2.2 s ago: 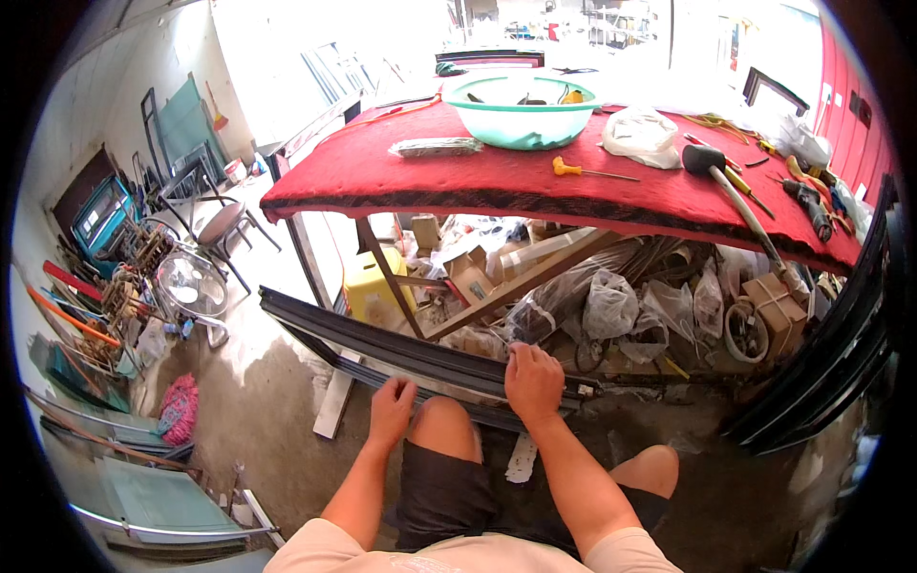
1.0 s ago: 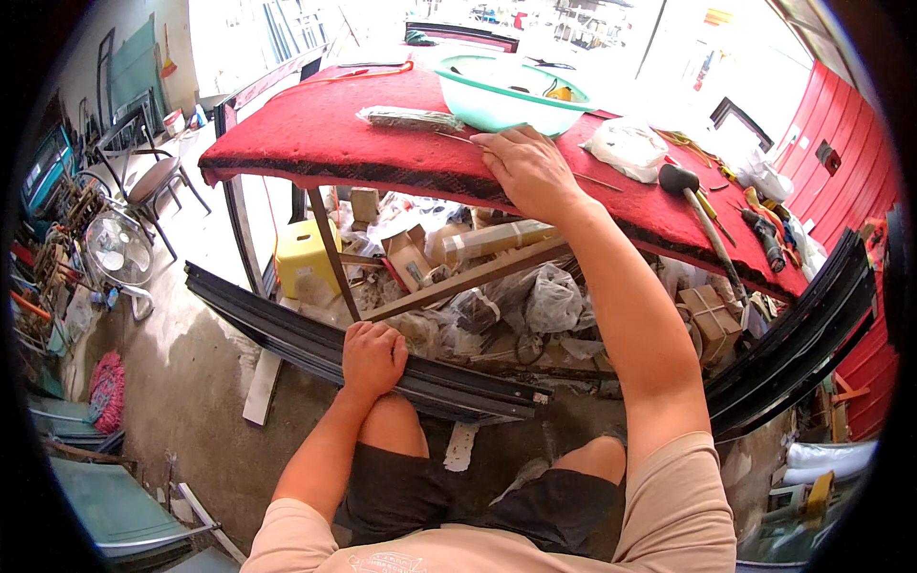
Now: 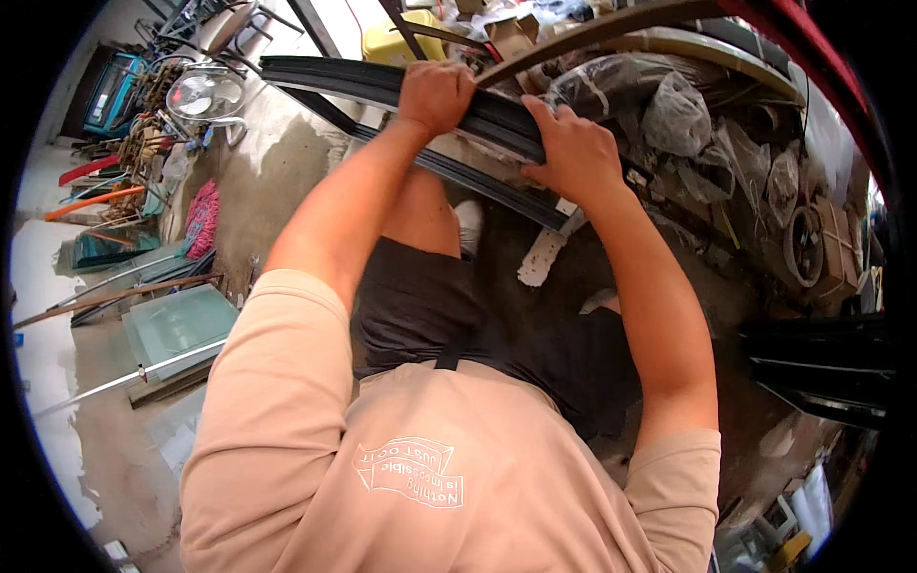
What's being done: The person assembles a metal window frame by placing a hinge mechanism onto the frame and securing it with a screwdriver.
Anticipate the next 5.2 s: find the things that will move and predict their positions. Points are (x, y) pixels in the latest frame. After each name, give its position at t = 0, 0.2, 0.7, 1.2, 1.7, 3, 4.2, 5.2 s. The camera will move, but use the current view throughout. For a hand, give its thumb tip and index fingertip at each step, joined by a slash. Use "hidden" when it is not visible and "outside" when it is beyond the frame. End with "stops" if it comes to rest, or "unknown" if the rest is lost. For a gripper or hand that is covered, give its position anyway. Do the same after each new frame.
dark metal window frame: (437, 122) (449, 110) (414, 105) (392, 116) (314, 103) (199, 36) outside outside
left hand: (472, 75)/(463, 83) (479, 66)/(475, 71) (492, 84)/(480, 88) (476, 89)/(475, 90) (310, 100)/(354, 101) (208, 76)/(223, 82) outside outside
right hand: (536, 169)/(534, 103) (539, 160)/(544, 98) (542, 151)/(551, 101) (550, 158)/(575, 171) (424, 87)/(477, 88) outside outside outside

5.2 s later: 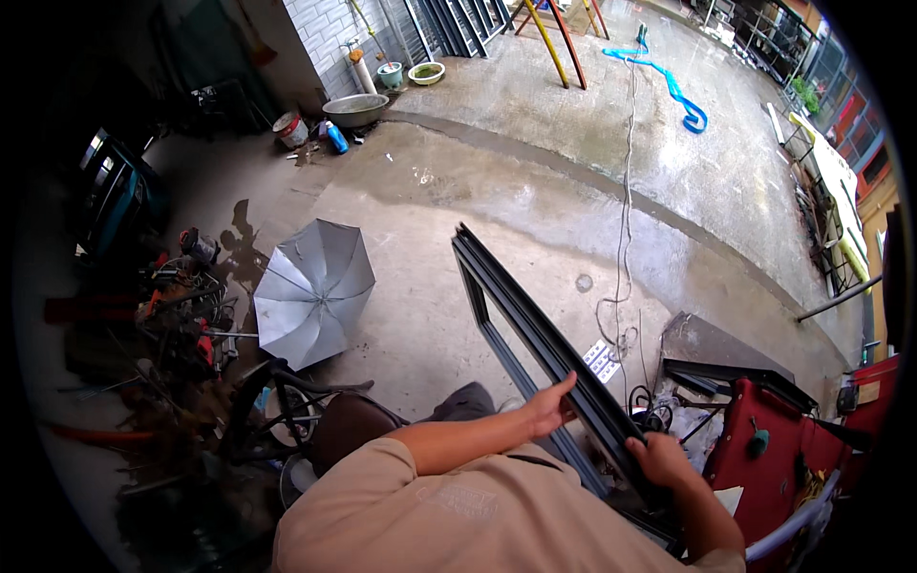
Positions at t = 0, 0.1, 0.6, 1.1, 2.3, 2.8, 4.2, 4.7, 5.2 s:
dark metal window frame: (552, 372) (548, 351) (542, 289) (625, 255) (720, 264) (748, 317) (749, 377) (758, 388) (758, 388)
left hand: (572, 373)/(584, 384) (568, 344)/(584, 354) (523, 229)/(542, 240) (597, 194)/(613, 207) (759, 215)/(758, 229) (791, 279)/(786, 288) (707, 230)/(700, 233) (705, 236)/(699, 239) (718, 249)/(712, 251)
right hand: (628, 442)/(642, 452) (641, 422)/(659, 413) (725, 347)/(747, 321) (719, 312)/(748, 284) (763, 290)/(770, 305) (801, 307)/(789, 323) (800, 385)/(782, 394) (829, 382)/(827, 389) (742, 364)/(740, 368)

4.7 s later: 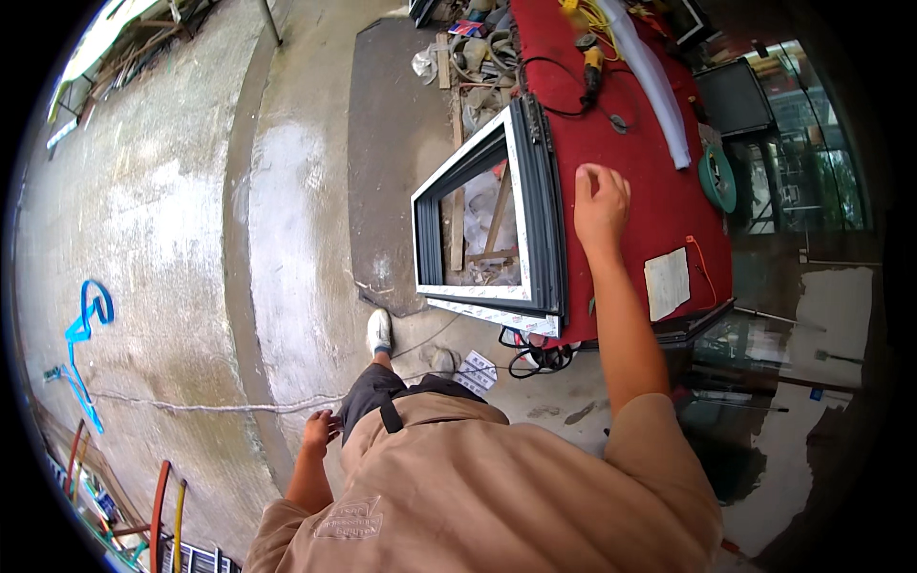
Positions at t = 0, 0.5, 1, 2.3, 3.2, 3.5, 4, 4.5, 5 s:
left hand: (327, 411)/(332, 411) (331, 387)/(335, 387) (501, 344)/(508, 336) (527, 433)/(538, 423) (580, 513)/(577, 499) (596, 483)/(596, 477) (664, 441)/(664, 437) (651, 376)/(650, 365) (673, 345)/(673, 332)
right hand: (581, 171)/(586, 169) (549, 387)/(551, 385) (547, 465)/(546, 472) (451, 497)/(444, 495) (494, 550)/(487, 545) (428, 514)/(421, 514) (522, 520)/(515, 513) (510, 510)/(502, 512) (612, 488)/(610, 492)

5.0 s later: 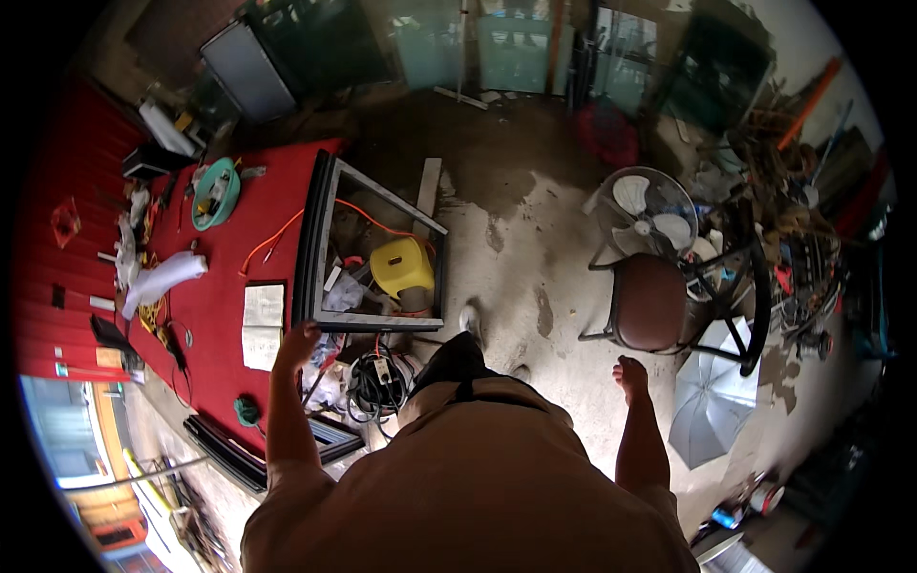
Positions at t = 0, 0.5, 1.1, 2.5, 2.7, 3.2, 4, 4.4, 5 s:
dark metal window frame: (372, 246) (369, 247) (382, 241) (465, 251) (461, 252) (459, 248) (424, 202) (409, 135) (401, 89)
left hand: (317, 334)/(314, 321) (327, 274)/(308, 282) (351, 276)/(328, 288) (484, 265)/(457, 267) (483, 264)/(454, 266) (468, 263)/(452, 270) (424, 207)/(413, 217) (409, 133)/(398, 150) (398, 66)/(388, 82)
right hand: (620, 357)/(621, 365) (614, 367)/(616, 370) (630, 268)/(629, 275) (547, 152)/(553, 156) (530, 160)/(537, 166) (546, 156)/(556, 163) (597, 176)/(604, 186) (552, 106)/(556, 113) (431, 50)/(434, 69)

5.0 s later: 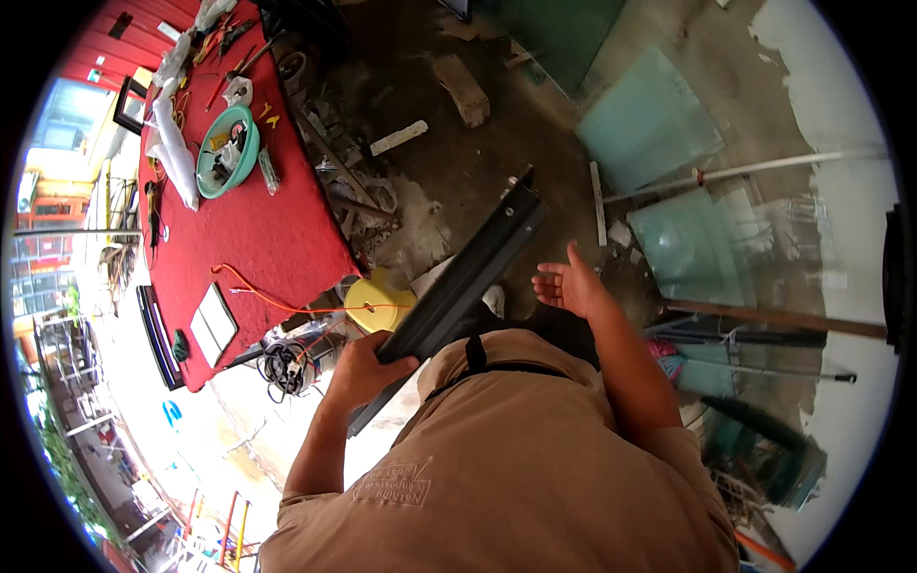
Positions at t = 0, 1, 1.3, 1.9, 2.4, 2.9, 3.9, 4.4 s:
dark metal window frame: (451, 294) (389, 175) (376, 147) (345, 120) (320, 90) (347, 118) (388, 154) (391, 156)
left hand: (416, 363)/(401, 343) (434, 319)/(422, 316) (425, 281)/(406, 275) (400, 253)/(392, 267) (319, 98)/(334, 110) (368, 185)/(371, 186) (426, 273)/(422, 274) (411, 235)/(416, 249)
right hand: (570, 243)/(539, 269) (371, 103)/(370, 122) (356, 98)/(354, 117) (313, 84)/(316, 107) (314, 79)/(324, 99) (324, 65)/(334, 79) (370, 130)/(371, 134) (379, 125)/(387, 129)

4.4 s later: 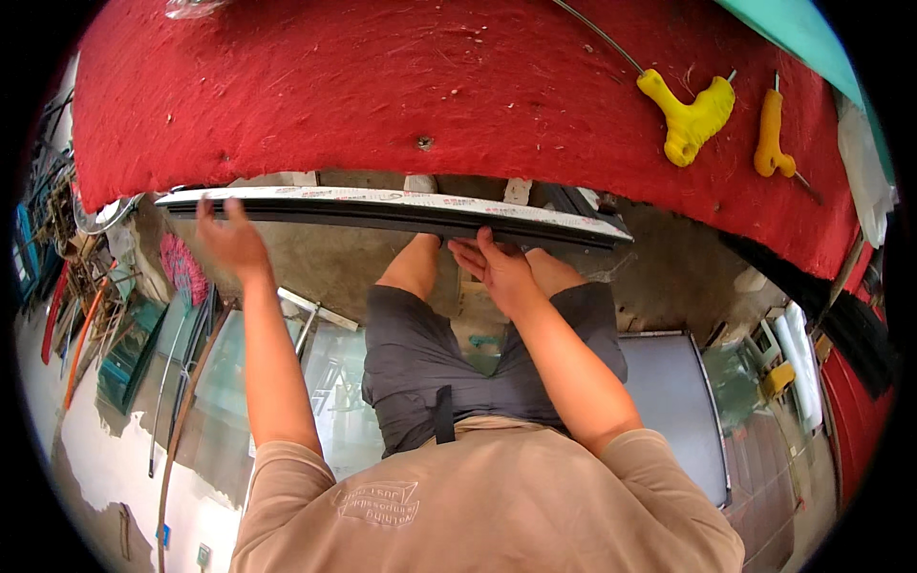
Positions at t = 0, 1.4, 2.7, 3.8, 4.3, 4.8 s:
dark metal window frame: (401, 211) (362, 225) (357, 228) (365, 237) (408, 239) (389, 248)
left hand: (230, 197)/(213, 196) (464, 372)/(471, 350) (460, 529)/(502, 547) (564, 419)/(571, 422) (473, 203)/(466, 190) (471, 223)/(464, 216)
right hand: (481, 230)/(468, 232) (507, 222)/(519, 202) (502, 220)/(519, 198) (501, 227)/(512, 212) (495, 230)/(518, 208) (459, 284)/(481, 263)

